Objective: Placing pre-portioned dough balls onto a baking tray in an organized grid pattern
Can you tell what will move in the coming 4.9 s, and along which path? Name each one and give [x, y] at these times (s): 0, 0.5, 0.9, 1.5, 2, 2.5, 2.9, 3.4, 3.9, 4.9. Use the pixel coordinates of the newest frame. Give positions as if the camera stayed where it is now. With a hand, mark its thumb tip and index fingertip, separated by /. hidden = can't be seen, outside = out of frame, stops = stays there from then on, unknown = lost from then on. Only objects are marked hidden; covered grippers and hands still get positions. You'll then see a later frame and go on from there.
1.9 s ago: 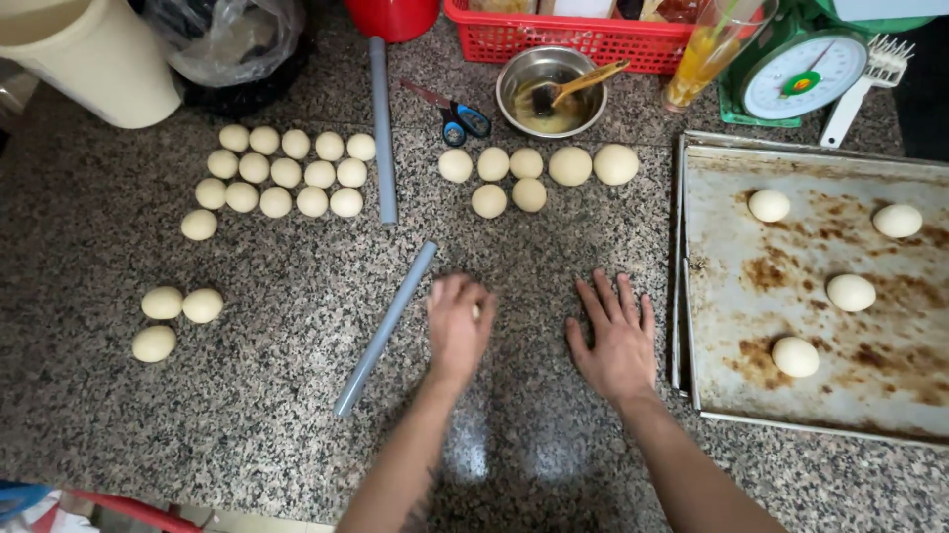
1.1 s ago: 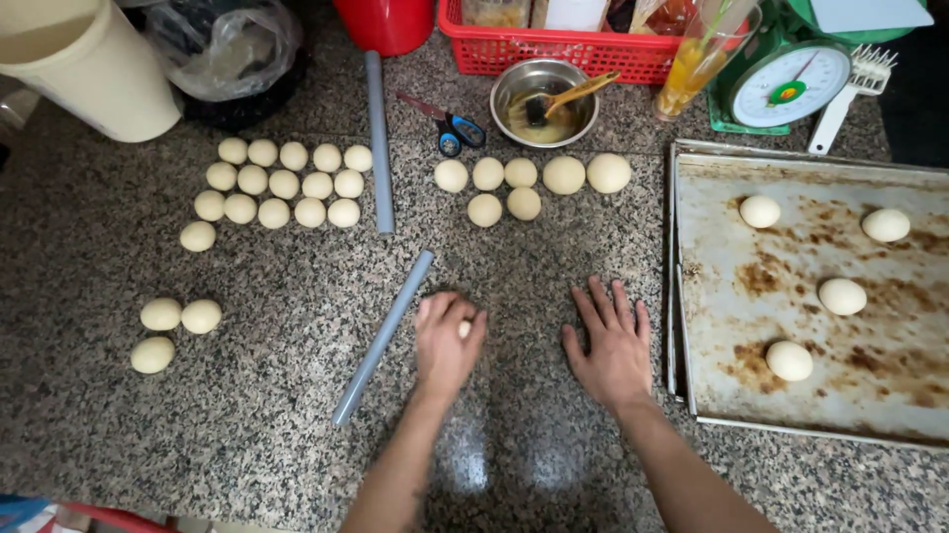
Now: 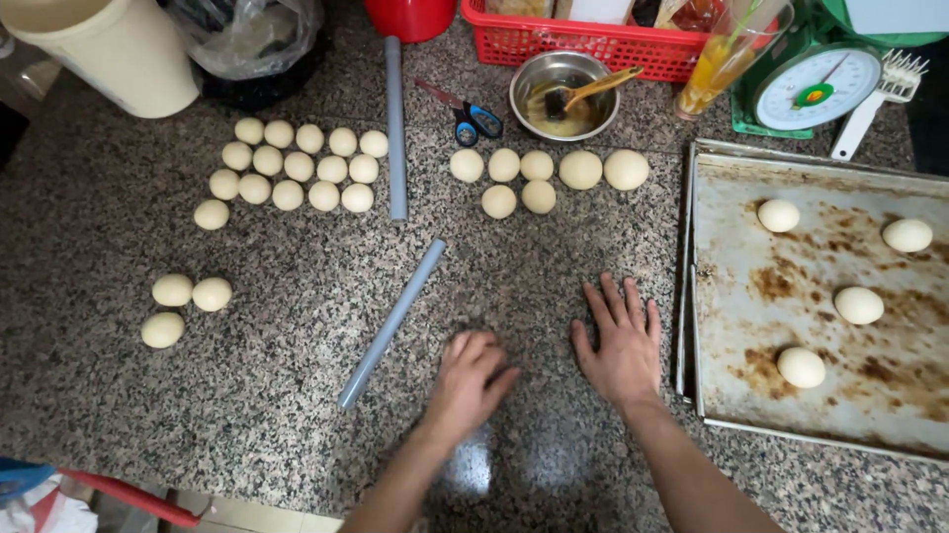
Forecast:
pale dough ball: hidden [473, 356] [475, 363] hidden hidden [463, 358] [468, 367] [463, 344] [459, 361] [451, 395]
left hand: [521, 375]/[504, 371] [499, 346]/[482, 346] [502, 353]/[490, 345] [510, 340]/[499, 345] [521, 380]/[505, 375] [487, 348]/[477, 345] [495, 359]/[477, 355] [487, 327]/[471, 333] [504, 346]/[489, 350] [482, 381]/[465, 371]

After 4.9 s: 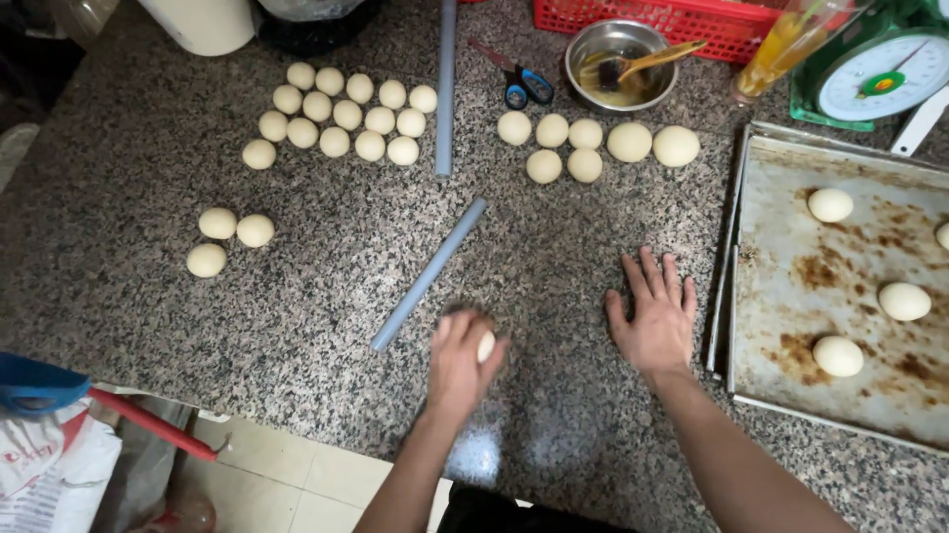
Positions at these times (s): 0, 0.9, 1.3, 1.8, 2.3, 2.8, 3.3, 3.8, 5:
pale dough ball: [485, 346] [472, 367] [466, 372] [462, 374] [703, 353] [933, 384] outside outside outside
pale dough ball: [206, 259] [206, 259] [206, 259] [206, 259] [206, 259] [206, 259] [206, 259] [206, 259] [230, 271]
left hand: [511, 341]/[494, 331] [492, 395]/[484, 328] [481, 399]/[470, 334] [468, 389]/[488, 342] [760, 382]/[777, 331] outside outside [588, 314]/[573, 282] [253, 275]/[226, 256]
right hand: [609, 295]/[622, 258] [610, 291]/[625, 255] [609, 293]/[624, 256] [612, 311]/[623, 278] outside outside outside outside [579, 313]/[584, 267]

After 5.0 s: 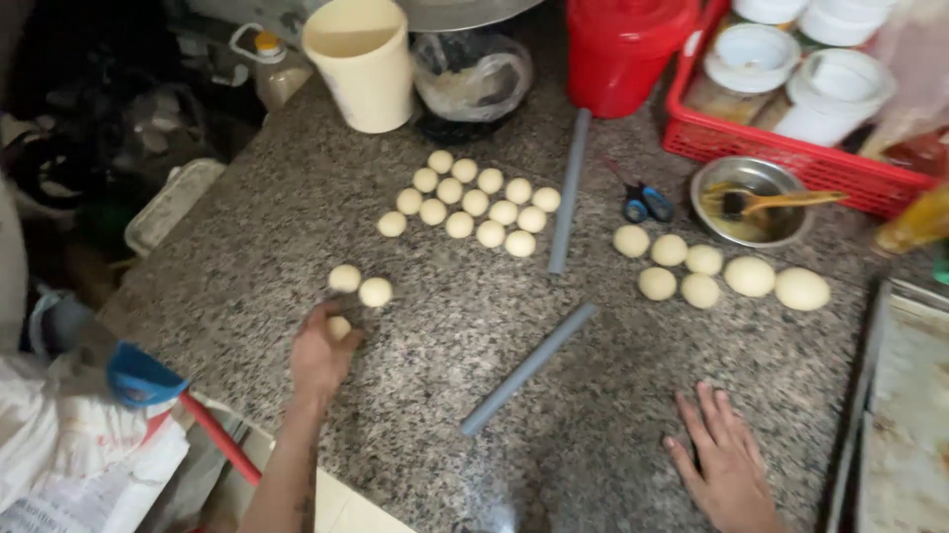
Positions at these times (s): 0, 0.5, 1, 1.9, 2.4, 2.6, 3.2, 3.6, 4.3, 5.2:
pale dough ball: [338, 327] [643, 406] [628, 393] hidden hidden [610, 404] hidden hidden [601, 383] hidden
left hand: [356, 334]/[336, 311] [644, 409]/[655, 381] [648, 384]/[625, 392] [650, 377]/[639, 382] [680, 427]/[661, 430] [628, 396]/[615, 397] [659, 427]/[639, 429] [658, 413]/[639, 415] [621, 376]/[605, 380] [636, 367]/[622, 369]
right hand: [670, 446]/[681, 397] [727, 448]/[742, 416] stops

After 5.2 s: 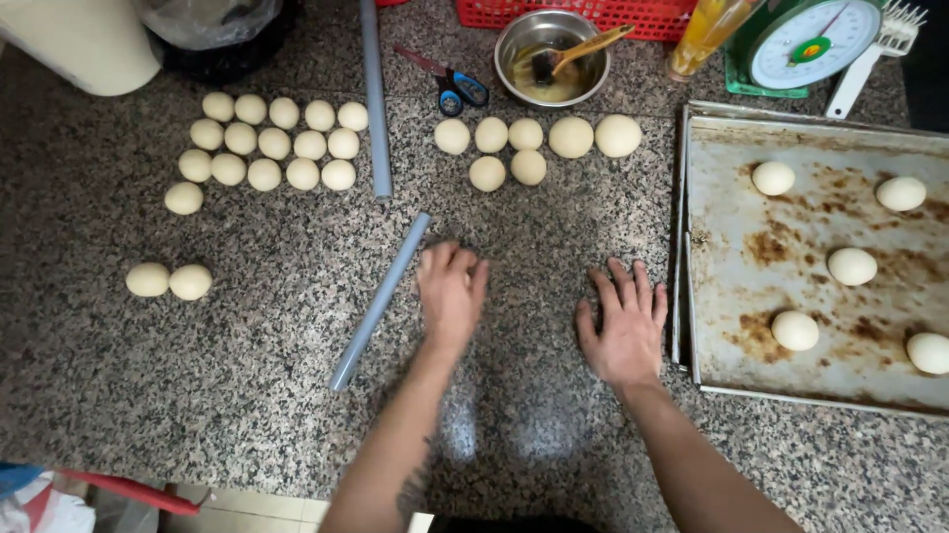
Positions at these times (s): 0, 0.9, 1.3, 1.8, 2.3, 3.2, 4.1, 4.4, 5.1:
pale dough ball: hidden hidden hidden hidden hidden [466, 344] [448, 327] [447, 338] [444, 363]
left hand: [488, 263]/[476, 270] [501, 284]/[490, 289] [500, 278]/[486, 287] [526, 322]/[506, 326] [518, 339]/[498, 341] [487, 337]/[476, 337] [477, 310]/[462, 311] [495, 355]/[478, 352] [499, 368]/[480, 358]

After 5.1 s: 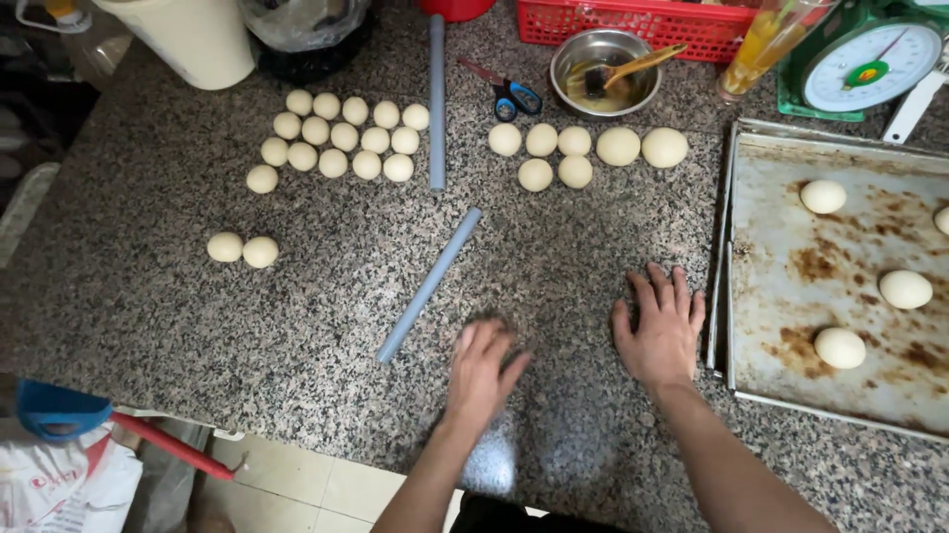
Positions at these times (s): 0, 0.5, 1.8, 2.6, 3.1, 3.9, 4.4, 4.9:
pale dough ball: [482, 340] [479, 354] [464, 369] outside outside outside stops
pale dough ball: [261, 252] [261, 252] [261, 252] [261, 252] [261, 252] [261, 252] [261, 252] [328, 228]
left hand: [532, 357]/[514, 346] [503, 348]/[488, 335] [475, 381]/[484, 334] outside outside [566, 270]/[553, 248] [270, 258]/[264, 281] [345, 242]/[310, 201]
right hand: [617, 305]/[628, 275] [619, 303]/[630, 273] [656, 309]/[661, 287] outside outside [905, 333]/outside [540, 313]/[570, 253] [545, 315]/[570, 254]

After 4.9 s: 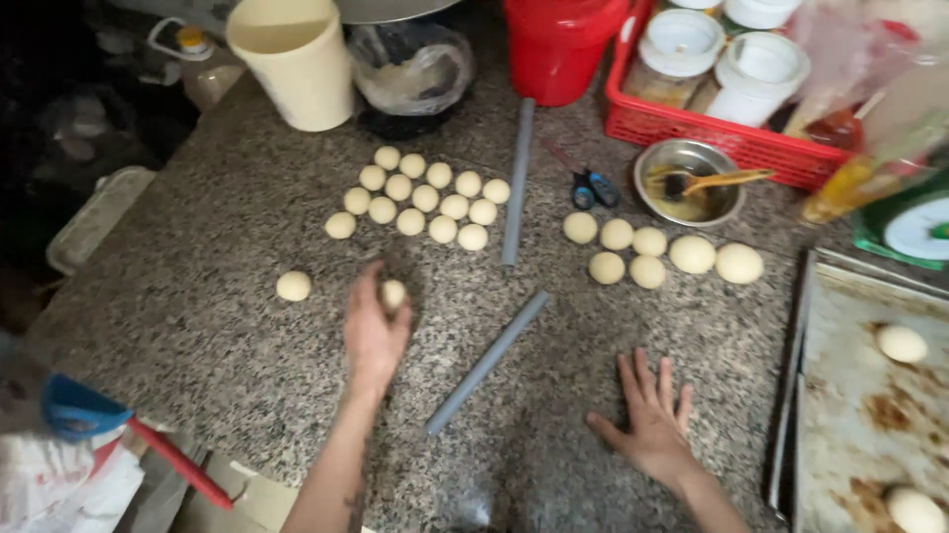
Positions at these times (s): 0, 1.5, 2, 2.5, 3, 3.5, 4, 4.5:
pale dough ball: [393, 295] [594, 361] hidden hidden hidden [568, 382] hidden hidden
left hand: [404, 308]/[379, 264] [614, 356]/[596, 356] [634, 385]/[612, 374] [627, 422]/[601, 419] [605, 418]/[583, 418] [584, 377]/[569, 379] [591, 356]/[575, 361] [608, 372]/[590, 383]
right hand: [589, 417]/[623, 356] [655, 414]/[695, 345] [651, 417]/[692, 345] [648, 421]/[689, 348] stops

